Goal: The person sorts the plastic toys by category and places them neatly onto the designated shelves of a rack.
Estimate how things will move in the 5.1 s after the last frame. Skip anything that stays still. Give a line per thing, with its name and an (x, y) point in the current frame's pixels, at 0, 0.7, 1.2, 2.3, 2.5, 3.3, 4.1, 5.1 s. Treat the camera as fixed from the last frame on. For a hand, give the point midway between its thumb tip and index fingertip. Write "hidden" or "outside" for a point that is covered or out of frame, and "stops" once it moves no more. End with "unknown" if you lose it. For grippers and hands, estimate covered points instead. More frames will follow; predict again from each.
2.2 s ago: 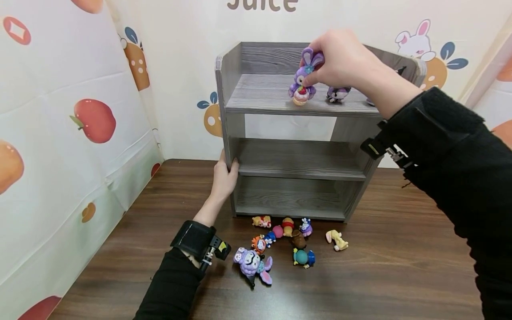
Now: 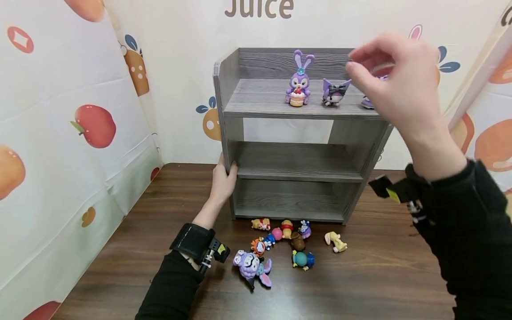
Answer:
left hand: (232, 154) (232, 154) (232, 155) (233, 155) (235, 156) (251, 220) (255, 279) (249, 269)
right hand: (352, 60) (401, 137) (370, 157) (364, 165) stops

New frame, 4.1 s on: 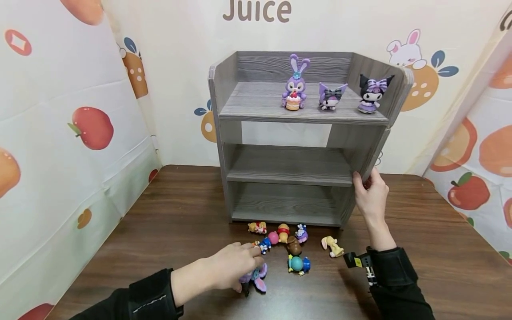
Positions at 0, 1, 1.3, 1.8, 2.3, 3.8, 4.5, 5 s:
purple Kuromi figure in bunny costume: (251, 274) (249, 268) (241, 261) (228, 253) (221, 253) (219, 257) stops
left hand: (250, 283) (244, 273) (242, 264) (228, 255) (222, 258) (220, 262) (224, 262) (220, 261)

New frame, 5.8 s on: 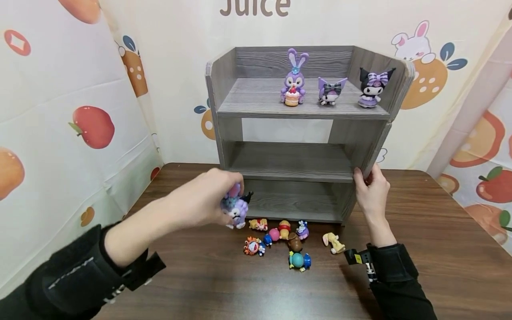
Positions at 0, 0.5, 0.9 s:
purple Kuromi figure in bunny costume: (236, 209) (244, 133) (247, 85)
left hand: (235, 212) (244, 133) (248, 83)

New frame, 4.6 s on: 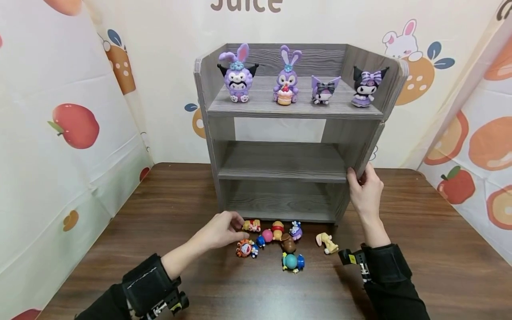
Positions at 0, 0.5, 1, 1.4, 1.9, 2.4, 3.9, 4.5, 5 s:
Doraemon figure with orange mane: (246, 248) (246, 248) (247, 245) (243, 232) (240, 203) (244, 167) hidden hidden (233, 156)
left hand: (245, 233) (246, 249) (246, 248) (242, 234) (240, 202) (242, 166) (238, 153) (247, 150) (275, 193)

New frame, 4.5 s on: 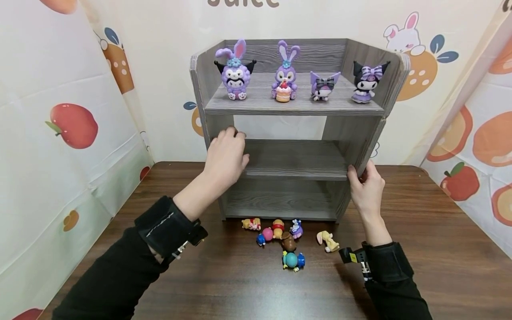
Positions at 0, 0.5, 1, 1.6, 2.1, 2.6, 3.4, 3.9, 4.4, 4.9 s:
Doraemon figure with pink hat: (265, 236) (265, 236) (265, 236) (267, 235) (269, 234) (262, 233) (255, 233) (259, 231) (259, 232) (271, 208)
left hand: (245, 149) (274, 191) (269, 230) (270, 241) (267, 239) (264, 235) (260, 237) (261, 236) (259, 234) (273, 208)

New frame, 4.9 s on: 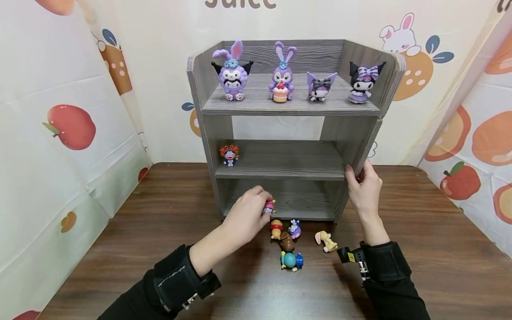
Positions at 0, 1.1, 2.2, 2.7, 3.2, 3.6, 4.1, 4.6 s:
Doraemon figure with pink hat: (269, 208) (269, 154) stops
left hand: (271, 208) (273, 153) (275, 153) (269, 150) (233, 151) (209, 155) (213, 161) (216, 162)

